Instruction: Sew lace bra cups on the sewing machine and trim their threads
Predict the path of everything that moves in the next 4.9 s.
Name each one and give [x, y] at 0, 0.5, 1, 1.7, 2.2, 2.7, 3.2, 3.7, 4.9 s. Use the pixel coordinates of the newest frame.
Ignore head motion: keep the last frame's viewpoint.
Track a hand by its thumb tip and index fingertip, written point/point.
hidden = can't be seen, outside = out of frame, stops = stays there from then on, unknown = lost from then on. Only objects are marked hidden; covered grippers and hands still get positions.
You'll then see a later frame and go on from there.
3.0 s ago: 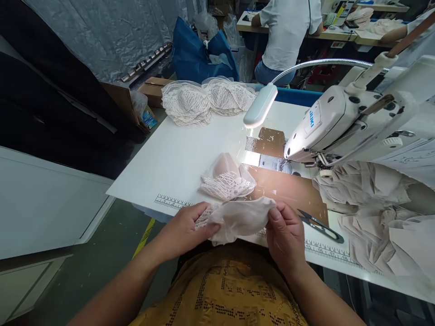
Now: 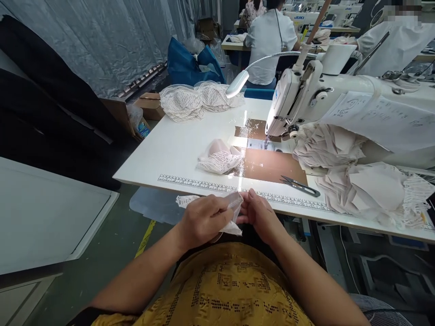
pale pink lace bra cup: [224, 213] [234, 212] [237, 200] [232, 202] [248, 217] [235, 189] [239, 219] [233, 228] [254, 186]
pale pink lace bra cup: [221, 158] [221, 158] [221, 158] [221, 158] [222, 154] [174, 144] stops
left hand: [230, 215]/[234, 217] [204, 246]/[208, 250] [233, 189]/[229, 200] [222, 184]/[222, 194] [223, 169]/[227, 162] [219, 197]/[225, 164] [218, 238]/[237, 216] [221, 232]/[229, 228] [222, 168]/[232, 170]
right hand: [247, 191]/[231, 201] [256, 183]/[253, 197] [237, 205]/[239, 183] [259, 192]/[255, 179] [259, 200]/[251, 195] unknown

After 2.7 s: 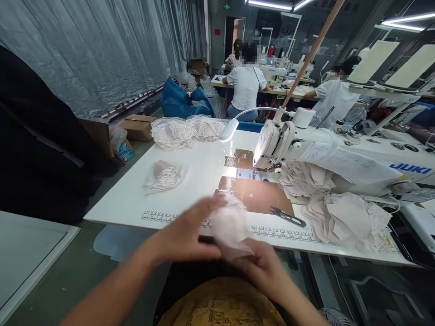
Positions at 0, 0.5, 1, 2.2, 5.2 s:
pale pink lace bra cup: [230, 228] [235, 264] [229, 277] [249, 226] hidden
left hand: [213, 238]/[219, 201] [215, 295]/[233, 262] [217, 284]/[225, 277] [217, 207]/[226, 208] [212, 127]/[210, 123]

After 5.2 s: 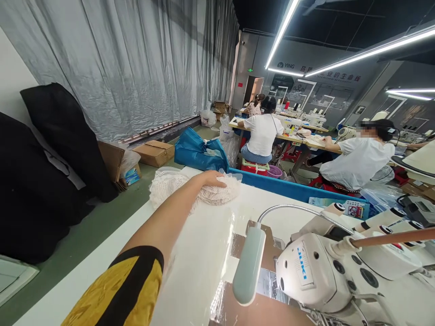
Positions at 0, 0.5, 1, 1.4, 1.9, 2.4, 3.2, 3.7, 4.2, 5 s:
pale pink lace bra cup: hidden hidden outside outside outside outside outside [249, 311] [250, 315] [250, 288]
stack of white lace pieces: [167, 187] [167, 187] [171, 215] [172, 209] stops
stack of white lace pieces: [219, 188] [217, 197] stops
left hand: [226, 187]/[224, 178] [202, 173]/[198, 165] [182, 191]/[174, 181] outside outside outside [221, 292]/[212, 298] outside outside/[283, 322] [274, 307]/[282, 301]

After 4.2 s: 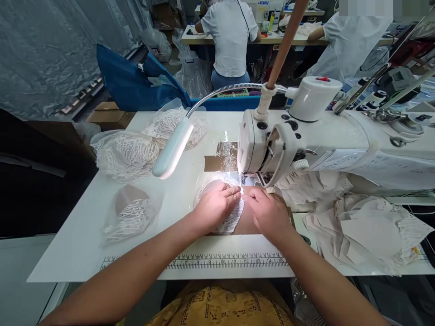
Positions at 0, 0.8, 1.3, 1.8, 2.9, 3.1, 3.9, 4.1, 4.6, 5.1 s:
pale pink lace bra cup: [220, 201] [219, 188] [220, 183] [190, 204] [160, 211] [134, 220] stops
pale pink lace bra cup: [132, 214] [132, 214] [132, 214] [132, 214] [209, 224] [225, 226] [244, 277] [236, 261] [238, 256] [245, 254]
left hand: [239, 202]/[244, 197] [236, 191]/[244, 187] [237, 190]/[240, 178] [160, 194]/[160, 184] [173, 232]/[173, 215] [185, 304]/[189, 248] outside/[211, 270] [202, 316]/[206, 302] [181, 281]/[187, 298] [183, 289]/[176, 288]
right hand: [257, 203]/[246, 202] [254, 199]/[241, 188] [253, 199]/[243, 189] [260, 197]/[255, 189] unknown

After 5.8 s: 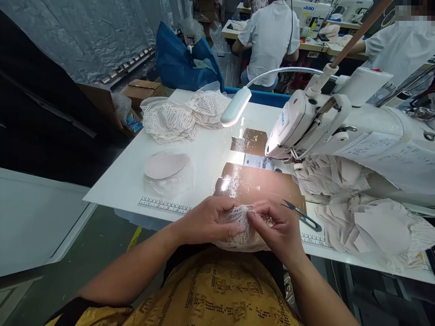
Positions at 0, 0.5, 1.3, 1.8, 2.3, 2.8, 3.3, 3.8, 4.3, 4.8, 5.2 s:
pale pink lace bra cup: [241, 228] [242, 225] [235, 173] [239, 174] [240, 169] [242, 168] [243, 163] [242, 165] [237, 194] [239, 197] [238, 191]
left hand: [243, 228]/[242, 224] [248, 205]/[247, 211] [251, 170]/[250, 179] [263, 174]/[259, 180] [262, 170]/[263, 169] [260, 169]/[263, 166] [258, 169]/[261, 162] [258, 170]/[261, 159] [241, 162]/[248, 156] [247, 175]/[245, 170] [245, 161]/[232, 155]
right hand: [250, 214]/[252, 221] [253, 204]/[256, 212] [279, 181]/[272, 182] [271, 186]/[260, 184] [272, 182]/[260, 171] [272, 181]/[260, 170] [272, 183]/[261, 172] [272, 183]/[260, 173] [270, 187]/[257, 180] [270, 190]/[258, 187] [271, 190]/[260, 188]

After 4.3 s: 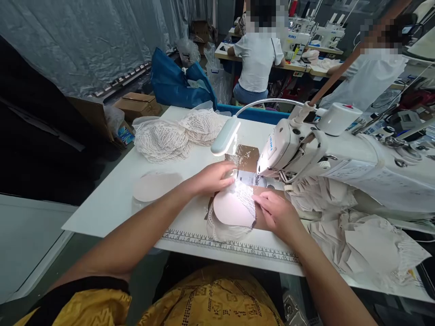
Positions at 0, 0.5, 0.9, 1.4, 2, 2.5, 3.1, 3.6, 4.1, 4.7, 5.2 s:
pale pink lace bra cup: [232, 212] [235, 215] [235, 208] [245, 211] [243, 212] [241, 208] [243, 204] [243, 200] [234, 198] stops
left hand: [235, 182]/[242, 174] [241, 197]/[239, 190] [238, 182]/[226, 175] [254, 206]/[254, 202] [256, 213]/[257, 188] [250, 209]/[256, 185] [240, 219]/[244, 194] [234, 212]/[248, 197] [252, 203]/[244, 208] [252, 209]/[252, 209] [252, 211]/[254, 209]
right hand: [264, 206]/[251, 199] [264, 209]/[252, 206] [265, 209]/[254, 207] [270, 206]/[260, 203] [266, 205]/[261, 206] [265, 201]/[258, 200] [240, 241]/[237, 230] [256, 237]/[249, 227] [265, 221]/[259, 212] stops

